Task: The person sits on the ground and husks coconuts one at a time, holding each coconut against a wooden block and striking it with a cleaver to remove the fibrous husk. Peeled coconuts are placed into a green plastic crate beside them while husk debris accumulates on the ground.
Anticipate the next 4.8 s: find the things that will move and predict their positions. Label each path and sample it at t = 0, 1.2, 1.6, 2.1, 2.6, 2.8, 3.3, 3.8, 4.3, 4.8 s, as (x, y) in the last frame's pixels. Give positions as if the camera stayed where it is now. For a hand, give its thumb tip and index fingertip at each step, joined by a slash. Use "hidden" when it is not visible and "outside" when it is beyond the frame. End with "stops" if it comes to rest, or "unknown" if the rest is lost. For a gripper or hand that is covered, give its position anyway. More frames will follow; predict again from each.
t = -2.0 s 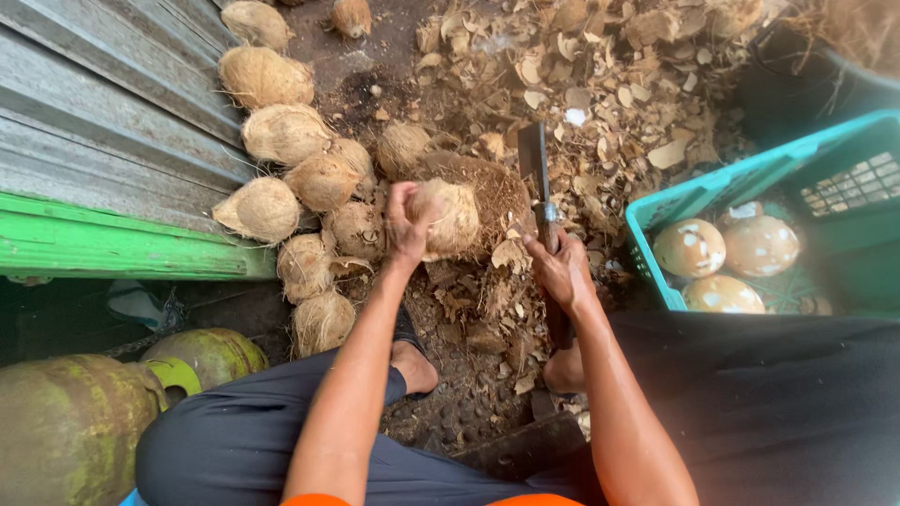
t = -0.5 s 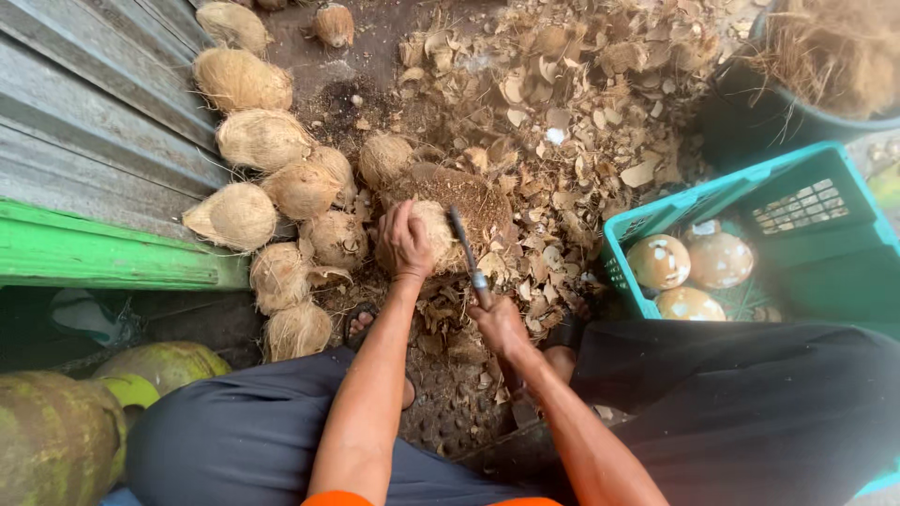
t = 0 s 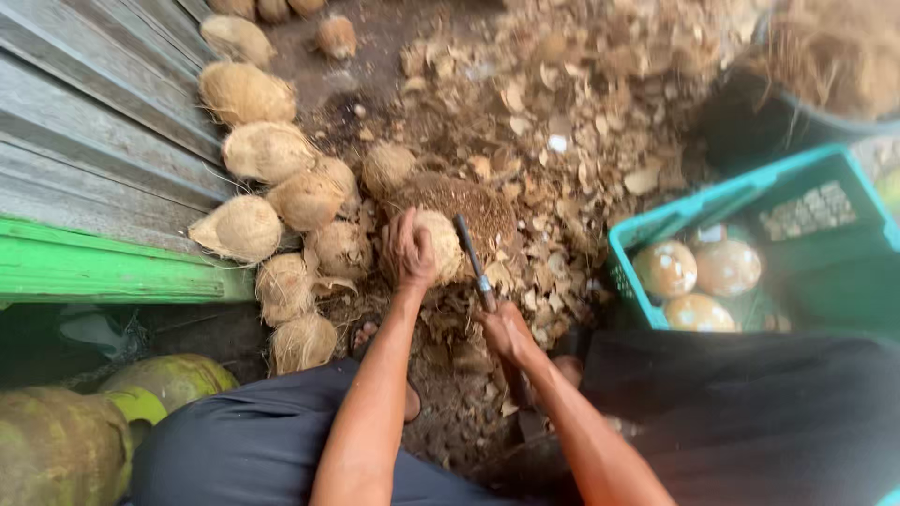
partly husked coconut: (429, 246) (425, 243) (419, 244) (428, 244) (436, 246) (439, 247) stops
cleaver with wooden handle: (482, 281) (495, 274) (488, 260) (513, 240) (490, 269) (526, 234) (514, 252) (551, 229) (535, 235) (525, 237)
left hand: (420, 217)/(414, 197) (433, 223)/(387, 209) (438, 243)/(400, 206) (417, 218)/(385, 234) (418, 211)/(404, 212) (411, 209)/(414, 218) (415, 208)/(413, 219) (423, 214)/(413, 221) (427, 212)/(417, 207) (424, 223)/(404, 223)
right hand: (474, 305)/(484, 320) (487, 302)/(493, 313) (480, 293)/(489, 294) (498, 270)/(509, 280) (480, 290)/(498, 306) (510, 266)/(517, 281) (497, 281)/(510, 300) (518, 262)/(528, 290) (508, 268)/(522, 290) (501, 275)/(518, 296)

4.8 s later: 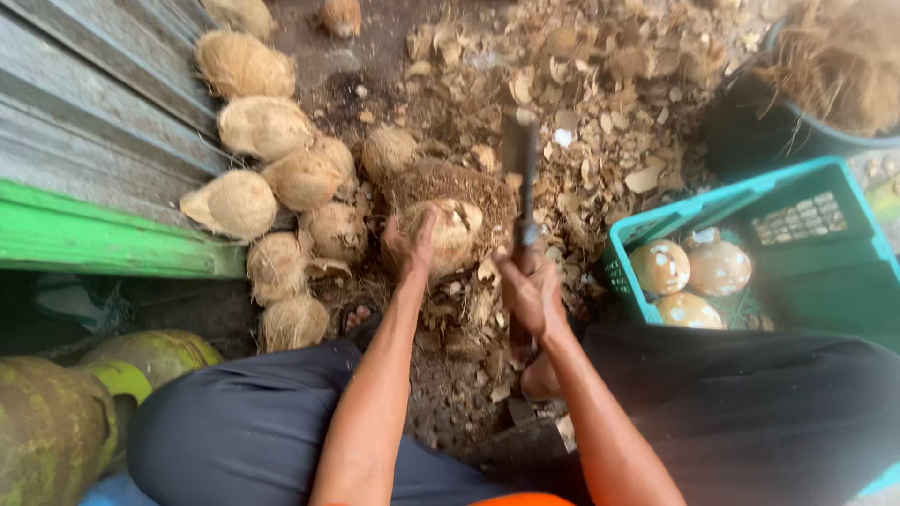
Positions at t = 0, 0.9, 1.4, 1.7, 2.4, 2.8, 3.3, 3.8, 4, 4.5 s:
partly husked coconut: (440, 236) (430, 244) (438, 257) (435, 246) (431, 243) (433, 241) (437, 239) (425, 234) (411, 235) (422, 232)
cleaver with wooden handle: (525, 229) (515, 236) (560, 226) stops
tuft of fibrous coconut husk: hidden hidden hidden hidden hidden hidden hidden (448, 276) (537, 290) (652, 140)
left hand: (422, 210)/(401, 209) (418, 222)/(399, 206) (432, 265)/(431, 211) (426, 234)/(404, 206) (453, 225)/(402, 208) (455, 222)/(416, 201) (456, 221)/(409, 198) (442, 216)/(416, 197) (433, 220)/(416, 199) (457, 232)/(407, 188)
right hand: (498, 266)/(513, 287) (492, 268)/(507, 287) (462, 260)/(484, 240) (456, 275)/(470, 271) (451, 285)/(462, 277) (445, 288)/(449, 274) (450, 292)/(458, 307) (463, 309)/(469, 301) (548, 330)/(558, 333) (706, 172)/(732, 122)

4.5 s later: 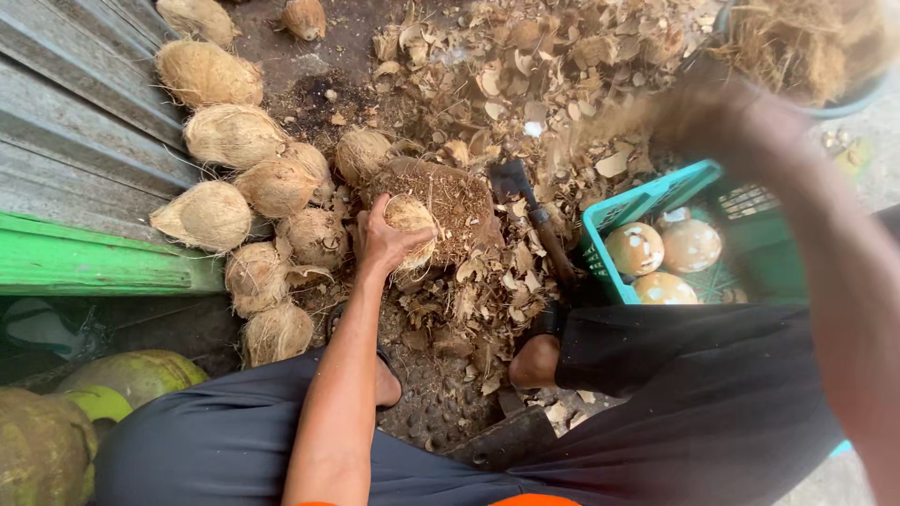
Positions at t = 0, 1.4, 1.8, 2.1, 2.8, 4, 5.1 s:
partly husked coconut: (404, 232) (409, 242) (412, 237) (418, 250) (424, 252) (427, 252) (412, 250)
cleaver with wooden handle: (539, 215) (541, 224) (546, 166) (547, 196) (492, 289) (512, 267) (489, 274)
left hand: (438, 229)/(385, 188) (384, 224)/(382, 225) (411, 213)/(396, 210) (425, 226)/(392, 212) (395, 228)/(396, 221) stops
right hand: (673, 151)/(694, 101) (534, 266)/(556, 250) (526, 216)/(545, 204) (527, 245)/(535, 241) (474, 302)/(486, 312) (492, 293)/(499, 295) (481, 296)/(497, 299)

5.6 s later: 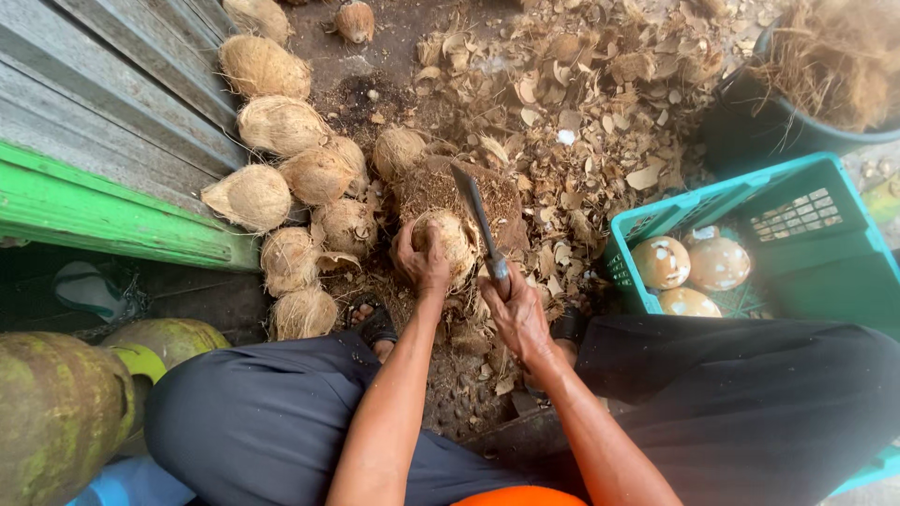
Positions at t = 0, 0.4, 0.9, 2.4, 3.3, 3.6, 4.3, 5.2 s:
partly husked coconut: (439, 249) (423, 245) (440, 241) (440, 238) (420, 262) (436, 251) (442, 247) (435, 244)
cleaver with wooden handle: (496, 267) (506, 279) (566, 242) (494, 266) (498, 273) (498, 280) (534, 271) (495, 278)
left hand: (433, 224)/(418, 222) (402, 219)/(398, 228) (429, 216)/(434, 205) (421, 204)/(425, 207) (404, 225)/(410, 230) (433, 216)/(432, 221) (432, 216)/(434, 229) (422, 207)/(420, 211)
right hand: (486, 284)/(494, 294) (519, 297)/(521, 301) (549, 265)/(554, 267) (488, 288)/(495, 303) (488, 295)/(506, 315) (487, 298)/(500, 318) (498, 283)/(500, 304) (481, 292)/(498, 313)

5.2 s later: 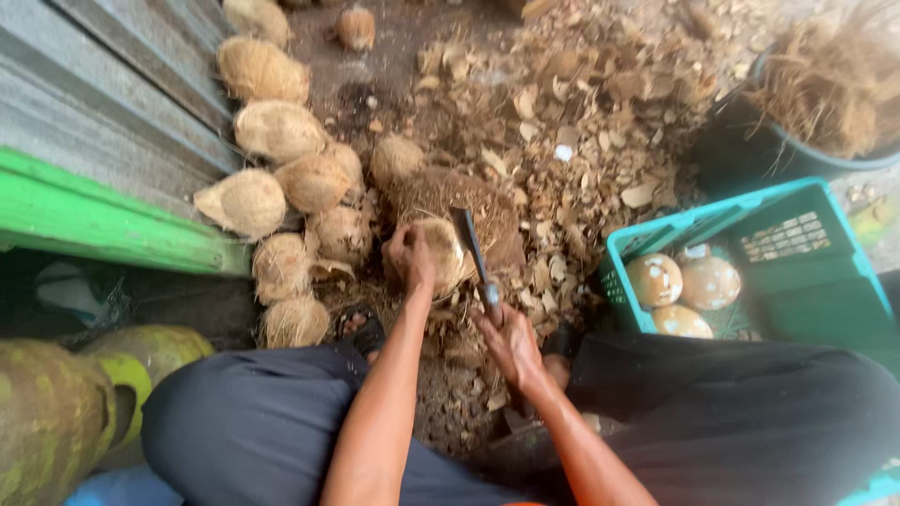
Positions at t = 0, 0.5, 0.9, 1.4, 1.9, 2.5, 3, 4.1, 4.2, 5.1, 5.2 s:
partly husked coconut: (430, 254) (432, 253) (429, 269) (435, 266) (428, 264) (419, 266) (447, 242) (440, 243) (434, 246) stops
cleaver with wooden handle: (489, 291) (508, 269) (532, 275) (535, 275) (489, 289) (496, 274) (562, 260) (508, 272) (491, 270) (492, 278) (495, 271)
left hand: (418, 217)/(416, 220) (426, 234)/(420, 240) (436, 240)/(418, 229) (421, 233)/(422, 242) (412, 232)/(417, 237) (416, 237)/(403, 243) (451, 212)/(438, 214) (428, 206)/(428, 213) (425, 206)/(425, 210) (418, 218)/(419, 216) (421, 210)/(423, 211)
right hand: (475, 304)/(492, 326) (492, 285)/(503, 310) (507, 293)/(518, 315) (501, 293)/(510, 322) (472, 303)/(485, 324) (483, 302)/(495, 317) (536, 278)/(544, 300) (484, 278)/(495, 301) (477, 284)/(490, 305) (477, 297)/(491, 316) (479, 287)/(499, 307)

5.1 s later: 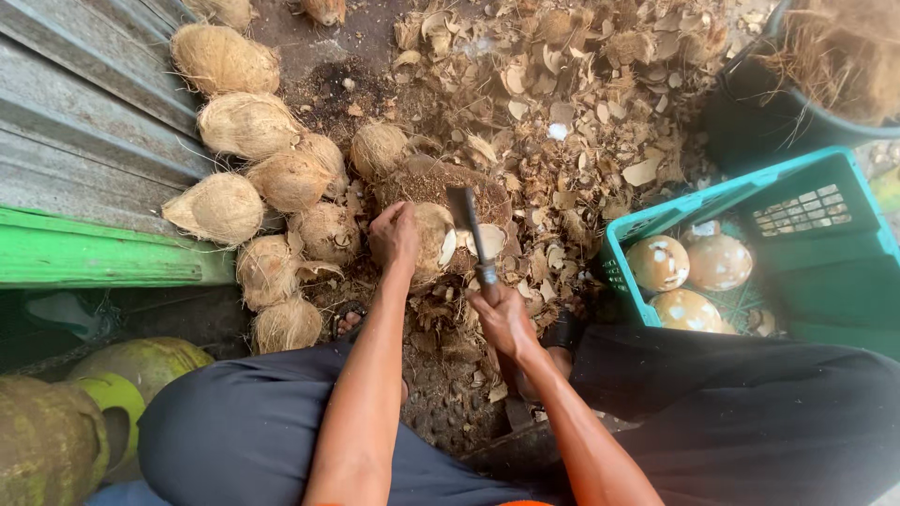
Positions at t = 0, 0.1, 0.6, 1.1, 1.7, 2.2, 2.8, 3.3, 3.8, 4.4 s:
cleaver with wooden handle: (487, 273) (489, 266) (493, 258) (479, 259) (484, 267) (473, 267) (502, 254) (529, 241) (531, 253) (485, 266)
left hand: (407, 211)/(409, 208) (410, 203)/(412, 202) (411, 207)/(415, 211) (410, 209)/(414, 216) (414, 205)/(412, 208) (410, 205)/(408, 206) (416, 210)/(392, 215) (416, 200)/(415, 204) (414, 201)/(419, 214) (421, 197)/(421, 207)
right hand: (472, 293)/(488, 312) (473, 284)/(495, 303) (472, 278)/(490, 301) (467, 277)/(480, 296) (470, 282)/(488, 302) (461, 283)/(477, 306) (488, 282)/(496, 286) (509, 270)/(517, 281) (499, 275)/(509, 298) (477, 284)/(477, 297)

